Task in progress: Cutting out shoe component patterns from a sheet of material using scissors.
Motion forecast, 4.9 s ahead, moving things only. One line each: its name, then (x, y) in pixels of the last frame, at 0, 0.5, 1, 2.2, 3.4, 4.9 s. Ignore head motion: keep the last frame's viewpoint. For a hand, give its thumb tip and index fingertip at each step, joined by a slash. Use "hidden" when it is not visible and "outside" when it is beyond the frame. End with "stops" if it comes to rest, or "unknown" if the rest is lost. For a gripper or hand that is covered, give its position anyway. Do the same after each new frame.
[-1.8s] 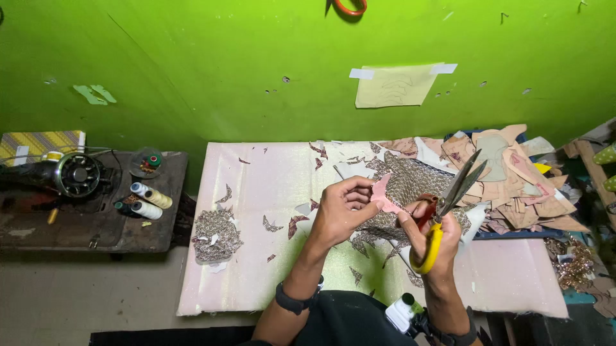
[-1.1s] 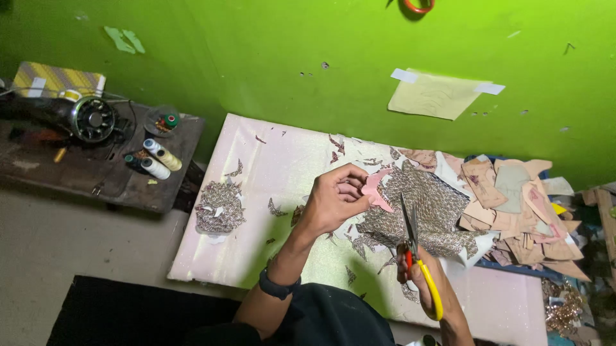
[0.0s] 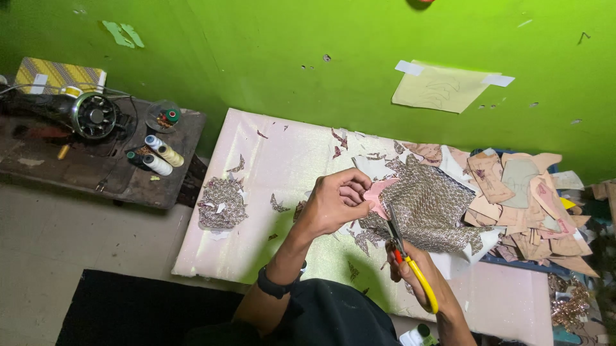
small pink pattern template: (375, 195) (377, 195) (378, 196) (383, 201) (390, 215) (405, 213)
left hand: (372, 205)/(369, 190) (372, 207)/(369, 190) (375, 207)/(372, 190) (379, 211)/(375, 197) (387, 221)/(387, 205) (401, 212)/(397, 213)
right hand: (402, 263)/(391, 262) (397, 259)/(396, 264) (399, 264)/(401, 269) (396, 266)/(403, 264) (392, 263)/(399, 260) (411, 258)/(398, 254)

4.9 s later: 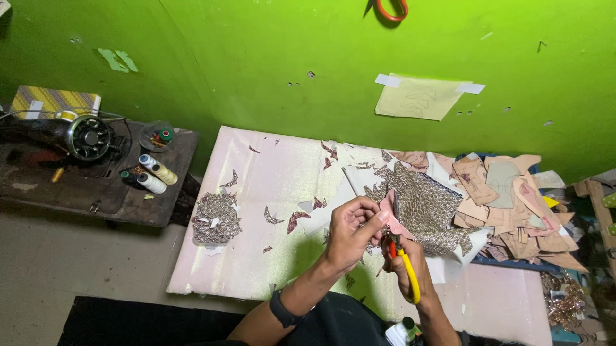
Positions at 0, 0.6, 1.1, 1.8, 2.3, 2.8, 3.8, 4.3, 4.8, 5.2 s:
scissors with red and yellow handles: (398, 245) (404, 238) (405, 260) (407, 274) (394, 283) stops
small pink pattern template: (390, 217) (395, 220) (332, 223) (392, 262) (382, 315) outside hidden hidden hidden hidden
small metallic patterned cutout: hidden hidden hidden hidden (371, 302) outside (204, 319) (186, 241) (171, 195) hidden
left hand: (386, 216)/(383, 217) (391, 222)/(388, 223) (329, 224)/(328, 225) (390, 262)/(385, 262) (380, 314)/(372, 316) outside (191, 326)/(193, 326) (176, 245)/(176, 245) (167, 202)/(159, 199) (168, 211)/(168, 212)
right hand: (399, 261)/(388, 259) (398, 251)/(388, 253) (412, 272)/(425, 269) (429, 278)/(426, 272) (406, 308)/(399, 293) outside (209, 320)/(212, 316) (193, 234)/(195, 238) (181, 192)/(192, 196) (196, 190)/(203, 196)

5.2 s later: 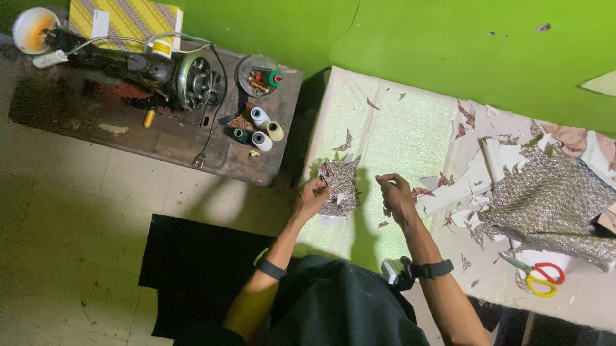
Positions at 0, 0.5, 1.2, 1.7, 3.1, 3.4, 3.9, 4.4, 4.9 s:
scissors with red and yellow handles: (529, 271) (529, 271) (529, 271) (529, 271) (541, 269) (539, 269) outside outside outside
small pink pattern template: hidden (390, 234) (482, 324) outside outside outside outside outside outside
left hand: (331, 189)/(325, 188) (381, 235)/(381, 231) (473, 313)/(467, 313) outside (608, 284)/(606, 277) (611, 294)/(608, 288) outside outside (572, 235)/(561, 234)
right hand: (378, 177)/(380, 181) (409, 205)/(400, 203) (498, 331)/(500, 329) outside (590, 289)/(590, 284) (594, 293)/(590, 281) outside outside outside

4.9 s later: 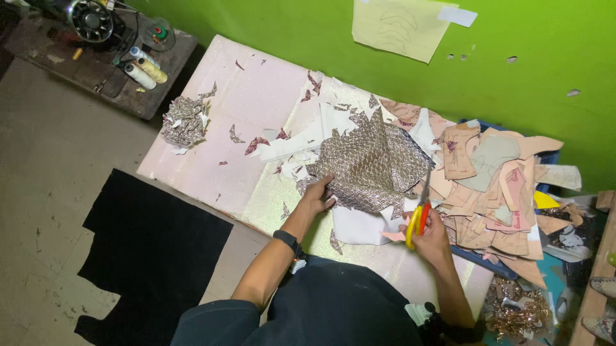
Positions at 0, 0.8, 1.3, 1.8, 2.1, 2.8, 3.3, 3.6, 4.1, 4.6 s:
scissors with red and yellow handles: (423, 204) (433, 131) (436, 135) (454, 159) (447, 169) (408, 160) (412, 169) (397, 171) (399, 168) (394, 171)
small pink pattern template: (395, 235) (404, 157) (415, 170) (428, 185) (406, 194) (372, 188) (381, 188) (370, 193) (371, 188) (368, 188)
metallic patterned material sheet: (371, 165) (352, 129) (358, 146) (360, 150) (367, 155) (378, 153) (374, 154) (372, 154) stops
left hand: (332, 175)/(332, 179) (336, 129)/(320, 112) (331, 153)/(333, 148) (333, 163)/(344, 162) (333, 165)/(344, 164) (357, 173)/(371, 172) (342, 170)/(367, 169) (338, 169)/(365, 171) (341, 171)/(367, 171) (361, 190)/(351, 189)
right hand: (403, 227)/(414, 211) (423, 145)/(434, 135) (424, 153)/(443, 144) (438, 173)/(461, 167) (430, 187)/(442, 178) (393, 181)/(401, 170) (397, 184)/(409, 179) (390, 188)/(397, 181) stops

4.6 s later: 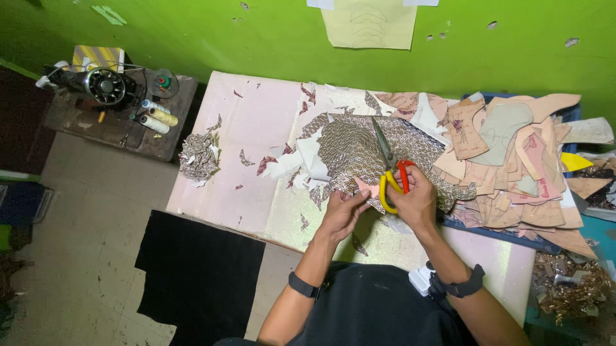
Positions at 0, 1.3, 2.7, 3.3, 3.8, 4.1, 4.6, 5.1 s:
scissors with red and yellow handles: (391, 167) (408, 159) (393, 167) (413, 195) (396, 219) (385, 206) (375, 203) (376, 201)
small pink pattern template: (368, 188) (371, 191) (367, 195) (362, 188) (349, 178) stops
left hand: (362, 192)/(353, 192) (366, 191)/(365, 183) (373, 197)/(374, 186) (360, 192)/(356, 183) (347, 181)/(344, 180) (345, 183)/(342, 183) (348, 185)/(342, 176) (348, 186)/(343, 181)
right hand: (388, 185)/(393, 176) (402, 181)/(408, 172) (392, 185)/(398, 176) (406, 203)/(411, 209) (403, 221)/(395, 248) (392, 209)/(379, 231) (379, 207)/(371, 227) (384, 206)/(373, 228)

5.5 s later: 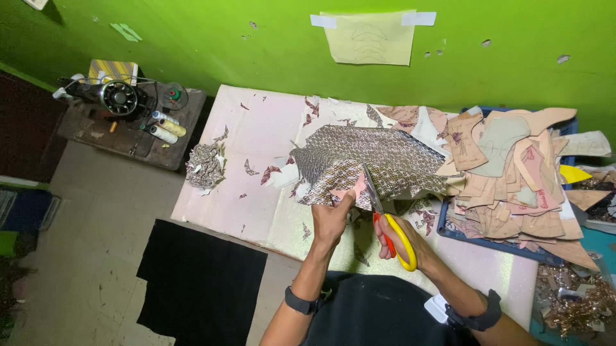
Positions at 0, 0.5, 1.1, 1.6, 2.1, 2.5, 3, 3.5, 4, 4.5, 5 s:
scissors with red and yellow handles: (379, 210) (380, 209) (402, 222) (403, 230) (409, 241) (406, 244) (402, 243) (404, 244) (401, 240) stops
small pink pattern template: (355, 188) (352, 188) (347, 201) (348, 215) (344, 228) (346, 233) (349, 235) (353, 238) (358, 232) (364, 225) (373, 219)
metallic patterned material sheet: (373, 161) (371, 161) (369, 166) (368, 170) stops
left hand: (352, 191)/(345, 181) (350, 190)/(348, 187) (342, 202)/(336, 190) (343, 216)/(342, 205) (338, 229)/(338, 210) (339, 234)/(348, 211) (344, 237)/(348, 222) (347, 239)/(349, 224) (353, 233)/(353, 223) (360, 229)/(360, 216) (369, 224)/(368, 214)
right hand: (382, 216)/(380, 235) (384, 216)/(385, 239) (408, 232)/(418, 246) (405, 242)/(417, 249) (411, 255)/(429, 257) (409, 263)/(413, 249) (407, 267)/(414, 250) (407, 270)/(412, 249) (402, 264)/(411, 247) (400, 253)/(407, 254) (401, 249)/(406, 254)

